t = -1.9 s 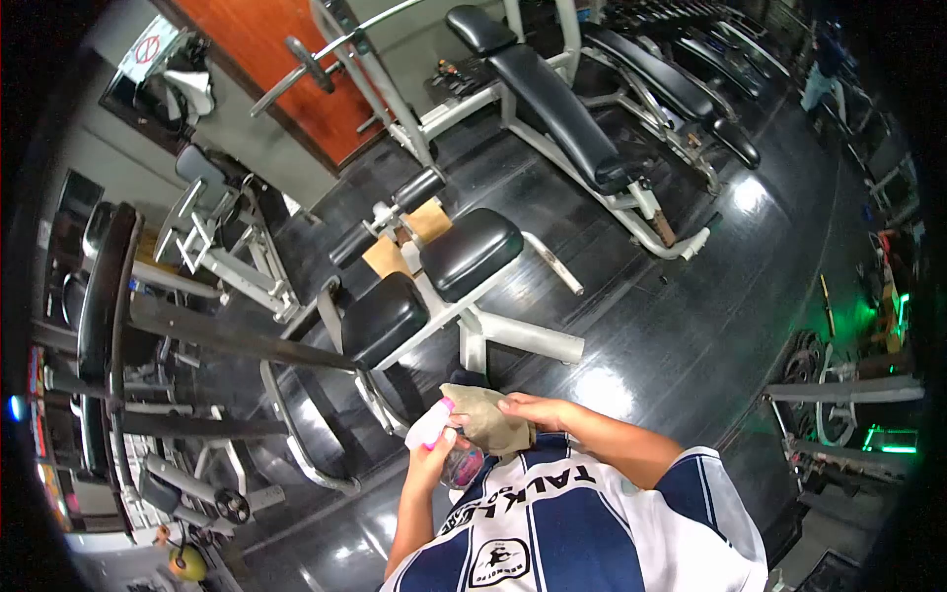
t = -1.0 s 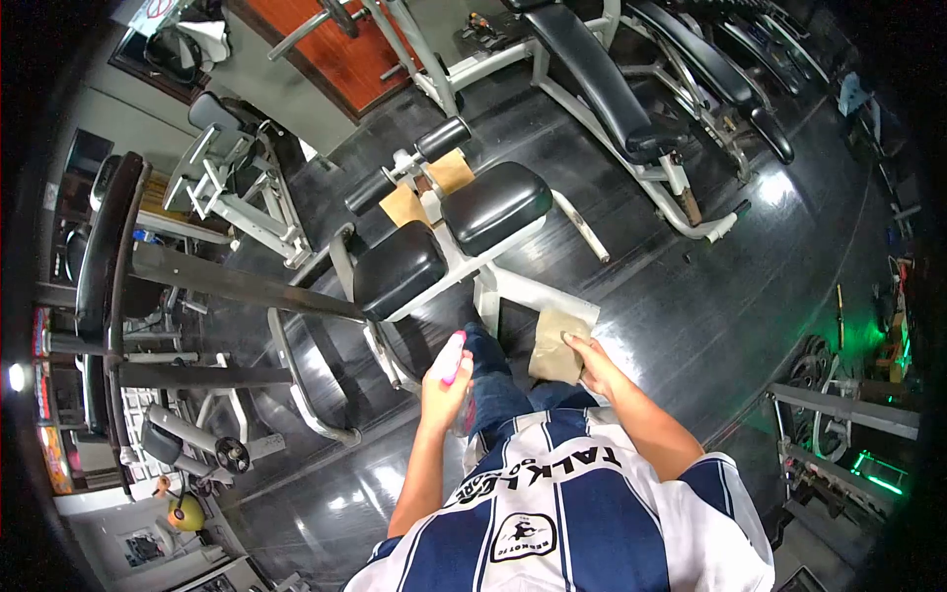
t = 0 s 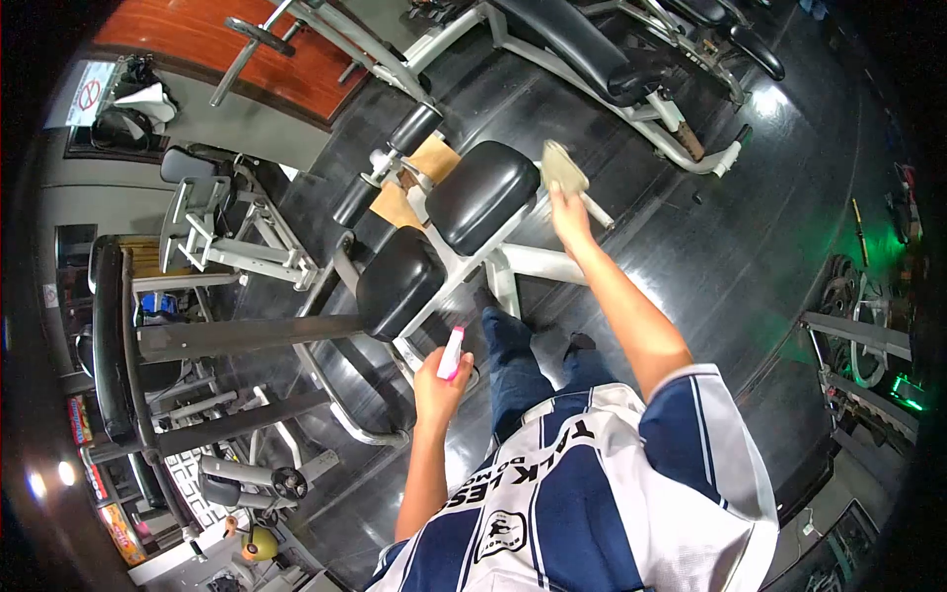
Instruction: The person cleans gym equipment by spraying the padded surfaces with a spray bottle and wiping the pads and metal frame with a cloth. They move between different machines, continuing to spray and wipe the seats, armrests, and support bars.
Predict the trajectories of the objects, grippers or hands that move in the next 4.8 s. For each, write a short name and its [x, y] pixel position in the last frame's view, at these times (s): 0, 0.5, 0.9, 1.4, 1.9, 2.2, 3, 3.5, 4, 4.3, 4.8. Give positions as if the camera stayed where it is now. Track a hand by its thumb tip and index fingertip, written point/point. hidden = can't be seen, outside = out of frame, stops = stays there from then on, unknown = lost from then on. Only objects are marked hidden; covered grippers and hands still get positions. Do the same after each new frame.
spray bottle with pink and white trigger: [451, 357] [442, 380] [452, 387] [443, 395] [471, 427] [478, 446] [464, 432] [381, 462] [349, 458] [360, 435] [393, 393]
beige cleaning cloth: [561, 170] [470, 266] [560, 157] [479, 280] [576, 306] [555, 346] [589, 334] [457, 258] [390, 336] [504, 364] [535, 329]
left hand: [469, 351]/[458, 357] [460, 377]/[451, 379] [468, 383]/[460, 385] [460, 391]/[453, 390] [486, 425]/[477, 427] [493, 442]/[484, 442] [481, 433]/[471, 430] [392, 461]/[389, 459] [359, 459]/[356, 457] [369, 437]/[366, 431] [406, 396]/[405, 386]
right hand: [553, 178]/[551, 199] [480, 268]/[483, 275] [551, 169]/[550, 177] [482, 284]/[484, 285] [573, 298]/[572, 296] [553, 341]/[551, 339] [591, 326]/[589, 323] [450, 271]/[453, 258] [396, 341]/[396, 331] [504, 356]/[507, 343] [544, 321]/[545, 307]

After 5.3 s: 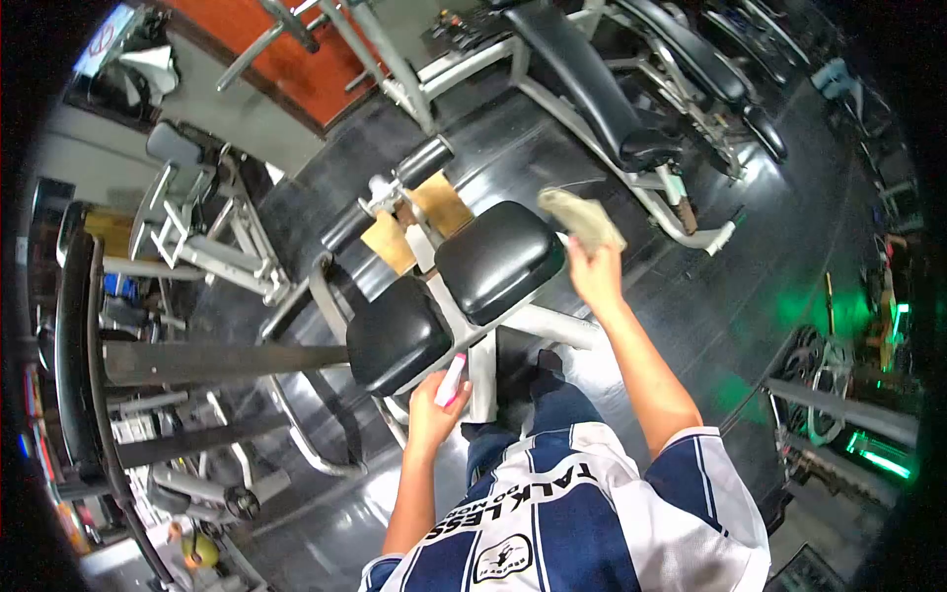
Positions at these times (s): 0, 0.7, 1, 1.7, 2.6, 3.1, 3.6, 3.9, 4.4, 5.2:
spray bottle with pink and white trigger: [451, 382] [483, 418] [488, 418] [474, 406] [481, 435] [421, 476] [400, 485] [385, 464] [399, 393] [421, 393]
beige cleaning cloth: [583, 221] [502, 207] [502, 213] [495, 223] [526, 308] [603, 388] [511, 399] [447, 284] [469, 257] [449, 238]
left hand: [468, 384]/[456, 382] [498, 416]/[486, 418] [505, 416]/[492, 415] [492, 401]/[479, 398] [500, 435]/[489, 425] [440, 479]/[434, 468] [415, 489]/[408, 470] [401, 465]/[398, 454] [417, 387]/[411, 386] [436, 388]/[429, 386]
right hand: [567, 236]/[575, 211] [481, 219]/[488, 211] [489, 230]/[492, 217] [481, 247]/[481, 231] [537, 310]/[532, 296] [618, 384]/[613, 363] [509, 396]/[508, 374] [469, 303]/[454, 276] [457, 300]/[455, 266] [431, 266]/[432, 247]

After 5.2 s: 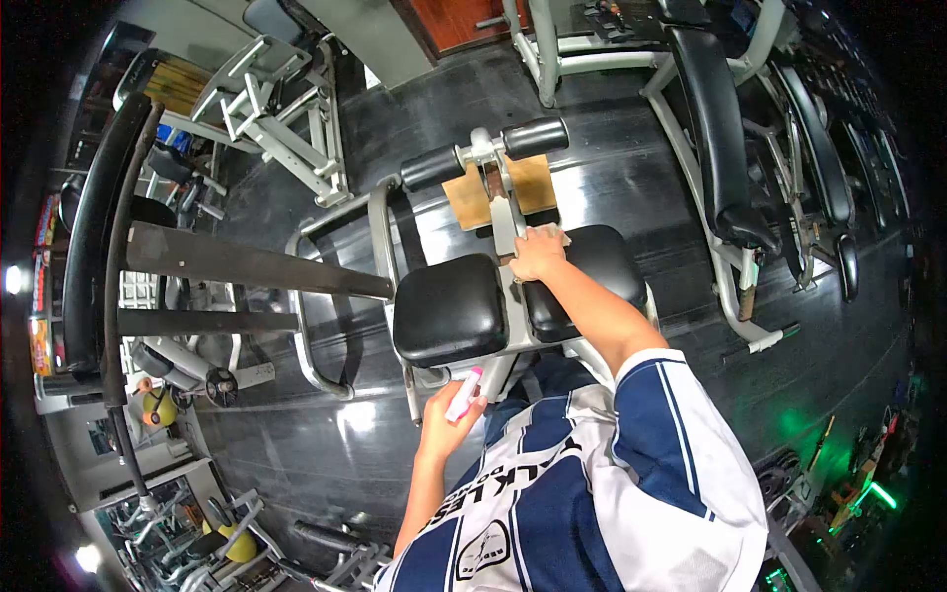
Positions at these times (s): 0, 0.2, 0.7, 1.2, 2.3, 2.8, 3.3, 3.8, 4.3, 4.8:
spray bottle with pink and white trigger: [465, 395] [468, 406] [437, 440] [434, 448] [448, 388] [461, 373] [470, 368] [405, 440] [379, 454] [428, 386]
beige cleaning cloth: [542, 238] [538, 246] [531, 334] [589, 396] [602, 232] [525, 260] [585, 249] [508, 303] [550, 375] [596, 263]
left hand: [482, 397]/[474, 390] [488, 409]/[478, 402] [457, 446]/[452, 431] [453, 459]/[452, 441] [470, 385]/[462, 374] [481, 370]/[476, 363] [493, 368]/[486, 359] [420, 434]/[417, 423] [391, 453]/[393, 440] [448, 391]/[444, 372]
right hand: [513, 259]/[520, 238] [521, 279]/[517, 259] [528, 353]/[525, 343] [622, 392]/[598, 378] [570, 238]/[577, 225] [513, 285]/[512, 283] [580, 263]/[582, 254] [502, 317]/[505, 310] [568, 365]/[563, 355] [582, 286]/[583, 262]

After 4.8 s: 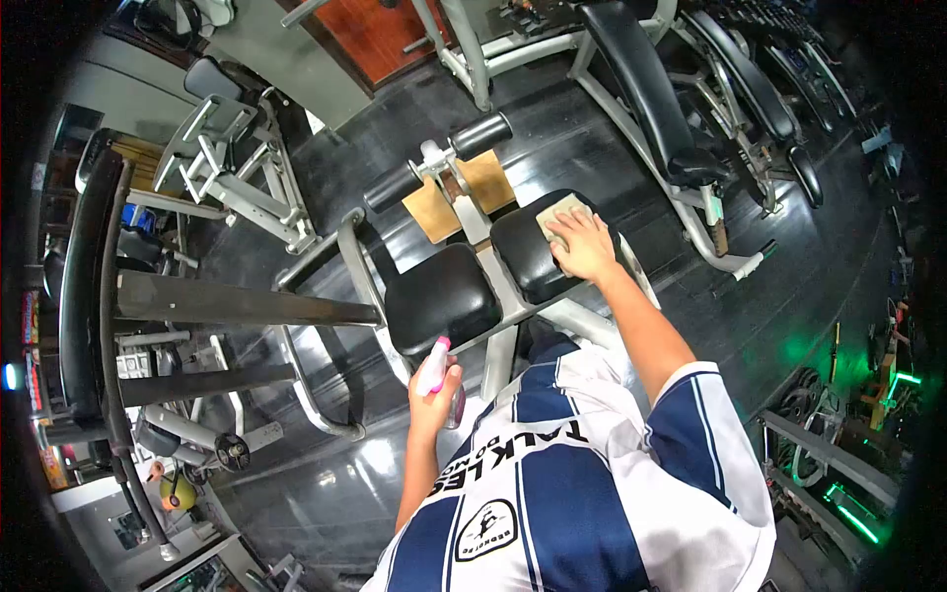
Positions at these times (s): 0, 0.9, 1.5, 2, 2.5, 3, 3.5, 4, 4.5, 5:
spray bottle with pink and white trigger: [435, 369] [430, 379] [382, 448] [369, 432] [376, 429] [373, 412] [404, 432] [396, 418] [411, 434] [391, 447]
beige cleaning cloth: [562, 218] [516, 286] [519, 394] [524, 441] [498, 373] [404, 301] [382, 289] [422, 297] [432, 256] [448, 311]
left hand: [456, 366]/[448, 352] [451, 373]/[440, 356] [396, 448]/[392, 429] [381, 434]/[380, 424] [390, 430]/[391, 425] [386, 407]/[385, 406] [414, 421]/[414, 421] [407, 409]/[406, 408] [425, 425]/[420, 423] [403, 444]/[401, 440]
right hand: [556, 240]/[551, 221] [530, 278]/[521, 293] [531, 368]/[517, 378] [537, 421]/[531, 419] [510, 364]/[504, 345] [401, 335]/[395, 305] [384, 299]/[384, 296] [442, 313]/[427, 301] [435, 257]/[433, 248] [458, 344]/[441, 318]

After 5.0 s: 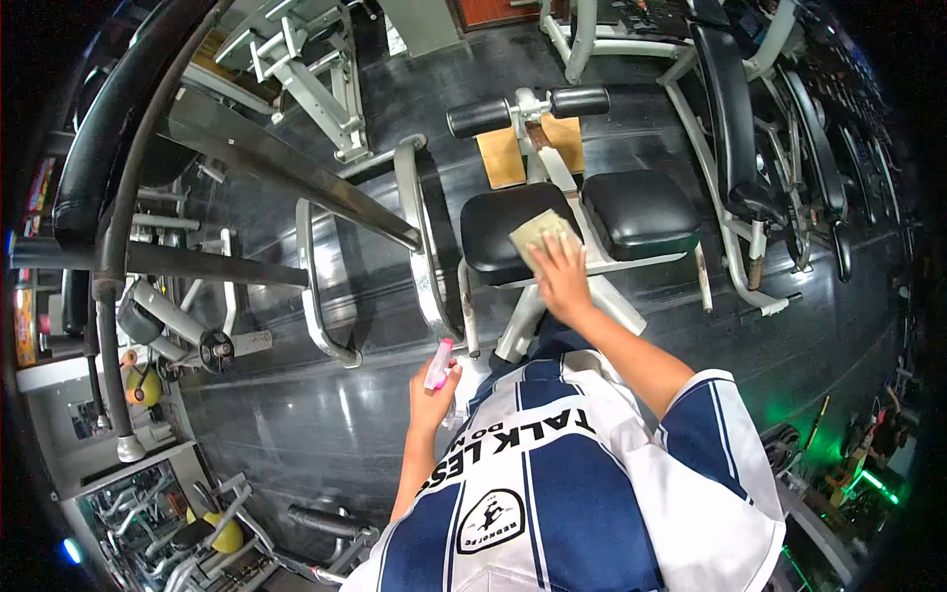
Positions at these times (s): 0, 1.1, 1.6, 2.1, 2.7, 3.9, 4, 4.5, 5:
spray bottle with pink and white trigger: [440, 367] [423, 392] [497, 458] [576, 490] [608, 491] [494, 384] [491, 383] [492, 377] [474, 375]
beige cleaning cloth: [542, 238] [596, 352] [535, 427] [605, 466] [630, 435] [653, 323] [688, 295] [617, 254] [632, 292]
left hand: [457, 365]/[451, 362] [442, 397]/[438, 387] [506, 453]/[514, 435] [594, 492]/[593, 464] [621, 503]/[623, 475] [517, 392]/[514, 373] [514, 389]/[511, 372] [515, 377]/[510, 369] [497, 380]/[490, 355]
right hand: [540, 275]/[532, 243] [606, 345]/[604, 341] [553, 434]/[538, 409] [625, 460]/[623, 452] [644, 436]/[629, 423] [659, 320]/[659, 312] [692, 291]/[692, 282] [593, 270]/[621, 244] [641, 283]/[636, 273]

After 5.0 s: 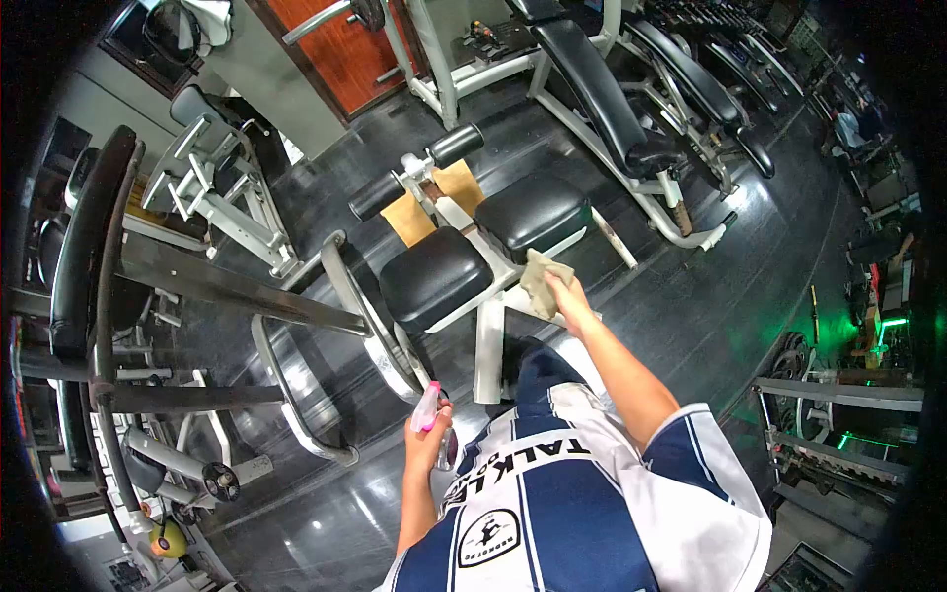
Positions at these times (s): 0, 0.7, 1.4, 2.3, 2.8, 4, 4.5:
spray bottle with pink and white trigger: [428, 410] [450, 335] [455, 333] [480, 327] [524, 431] [649, 430] [567, 449]
beige cleaning cloth: [543, 283] [515, 220] [530, 173] [557, 175] [578, 370] [683, 386] [626, 345]
left hand: [448, 406]/[437, 388] [471, 329]/[465, 328] [474, 321]/[468, 324] [500, 317]/[490, 318] [541, 421]/[532, 416] [664, 424]/[653, 420] [586, 437]/[576, 434]
right hand: [545, 271]/[540, 265] [516, 251]/[502, 218] [535, 174]/[535, 174] [572, 178]/[558, 172] [592, 362]/[573, 354] [687, 375]/[675, 375] [630, 334]/[621, 328]

